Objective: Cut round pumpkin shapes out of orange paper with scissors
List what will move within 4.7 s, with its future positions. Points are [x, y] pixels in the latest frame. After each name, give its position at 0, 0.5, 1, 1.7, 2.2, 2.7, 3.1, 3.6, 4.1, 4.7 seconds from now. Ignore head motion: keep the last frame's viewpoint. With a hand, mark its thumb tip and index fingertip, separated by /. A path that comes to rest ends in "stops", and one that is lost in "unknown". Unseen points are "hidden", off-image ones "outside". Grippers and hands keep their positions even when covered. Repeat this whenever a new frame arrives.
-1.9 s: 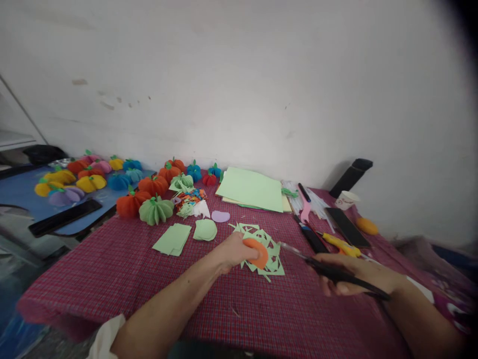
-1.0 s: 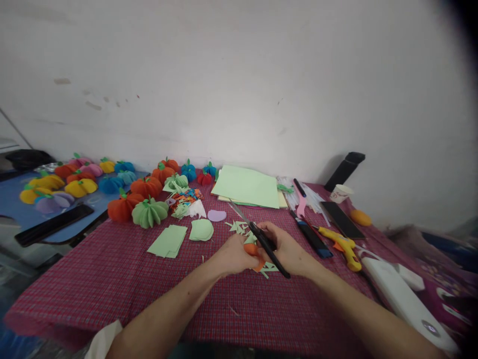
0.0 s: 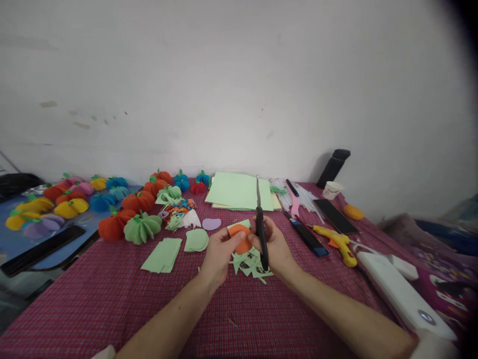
black-handled scissors: [261, 225] [270, 228] [292, 275] [276, 266] [268, 263] [269, 262] [268, 261] [267, 261] [270, 262] [277, 261]
right hand: [247, 238]/[256, 221] [261, 245]/[259, 230] [293, 300]/[275, 280] [270, 280]/[261, 269] [258, 274]/[254, 263] [261, 274]/[256, 262] [259, 273]/[255, 263] [259, 273]/[254, 263] [263, 274]/[257, 265] [271, 277]/[268, 274]

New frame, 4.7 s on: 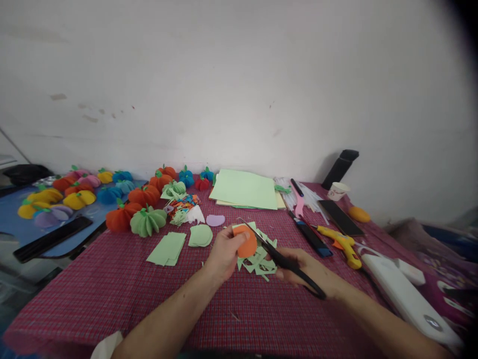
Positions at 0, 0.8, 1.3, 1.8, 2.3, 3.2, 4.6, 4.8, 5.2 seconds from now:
black-handled scissors: [282, 259] [285, 260] [287, 261] [300, 267] [296, 266] [287, 263] hidden [294, 262] [293, 261]
rounded orange paper template: [246, 241] [247, 243] [248, 245] [255, 256] [257, 263] [255, 259] [254, 266] stops
left hand: [250, 234]/[248, 233] [251, 238]/[250, 236] [253, 241]/[252, 239] [261, 253]/[259, 251] [265, 262]/[264, 260] [263, 255]/[260, 252] [262, 265]/[263, 260] stops
right hand: [276, 275]/[272, 271] [281, 275]/[272, 268] [286, 275]/[280, 272] [301, 287]/[278, 261] [302, 289]/[289, 279] [293, 282]/[277, 270] unknown

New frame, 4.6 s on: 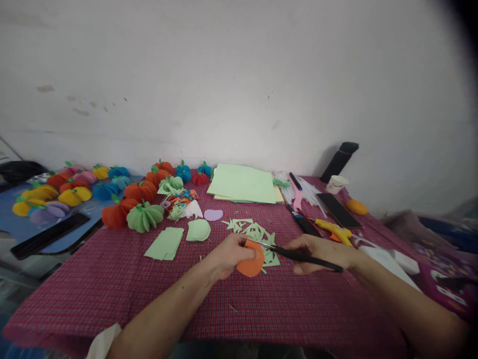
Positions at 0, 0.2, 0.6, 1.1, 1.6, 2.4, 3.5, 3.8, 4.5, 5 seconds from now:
black-handled scissors: hidden [291, 254] [290, 254] [277, 249] [284, 248] [296, 247] stops
rounded orange paper template: [251, 259] [251, 259] [251, 259] [248, 236] [248, 234] [255, 231] [251, 234] [259, 231] [259, 231] [254, 236]
light green paper piece: hidden hidden hidden hidden hidden [247, 227] [244, 226] [202, 218] [201, 228] [201, 228]
left hand: [259, 258]/[260, 253] [258, 258]/[260, 254] [260, 259]/[260, 255] [251, 233]/[252, 231] [249, 228]/[252, 227] [247, 223]/[256, 228] [240, 222]/[241, 227] [199, 213]/[197, 208] [190, 212]/[184, 203] [166, 244]/[156, 234]

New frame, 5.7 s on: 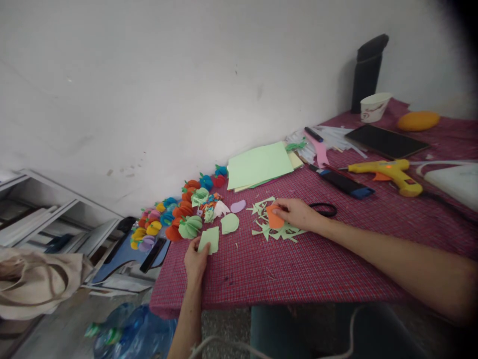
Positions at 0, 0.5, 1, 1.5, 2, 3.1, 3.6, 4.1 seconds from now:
rounded orange paper template: [275, 215] [276, 206] [277, 207] [277, 209] [276, 210] [278, 211] [278, 213] [282, 221]
light green paper piece: [209, 240] [233, 217] [279, 201] [277, 204] [278, 207] [278, 209] [279, 209] [282, 211]
left hand: [208, 243]/[202, 238] [223, 225]/[221, 226] [274, 207]/[277, 201] [273, 212]/[277, 204] [272, 210]/[278, 208] unknown
right hand: [276, 211]/[276, 215] [275, 199]/[275, 203] [277, 200]/[276, 203] [277, 203]/[276, 204] [276, 203]/[276, 205] [277, 204]/[277, 206] [275, 203]/[274, 192] [276, 213]/[271, 202]

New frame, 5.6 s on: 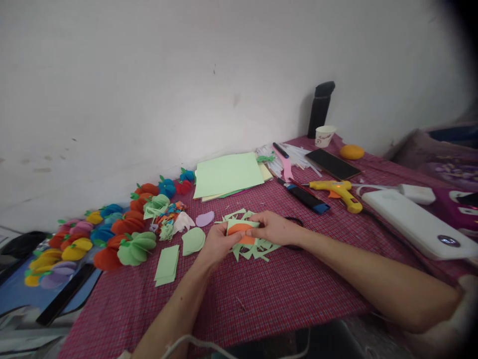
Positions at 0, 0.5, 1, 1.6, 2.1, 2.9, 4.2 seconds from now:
left hand: [247, 233]/[247, 230] [245, 231]/[248, 226] [243, 229]/[246, 224] [241, 230]/[246, 230] [242, 241]/[244, 238] [240, 234]/[242, 238] [239, 226]/[242, 233]

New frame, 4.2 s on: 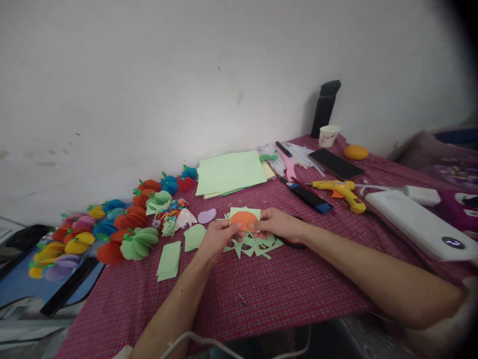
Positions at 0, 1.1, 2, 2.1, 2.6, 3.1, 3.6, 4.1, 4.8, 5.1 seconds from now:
left hand: [242, 223]/[244, 231] [244, 224]/[246, 231] [243, 223]/[245, 228] [243, 223]/[246, 227] [242, 223]/[246, 221] [238, 219]/[241, 215] stops
right hand: [250, 227]/[252, 231] [254, 215]/[253, 218] [252, 220]/[251, 204] [253, 221]/[251, 206] [251, 229]/[248, 211] [250, 229]/[249, 209] [252, 215]/[251, 208] [251, 219]/[253, 221] [252, 220]/[246, 211] [252, 219]/[244, 212]

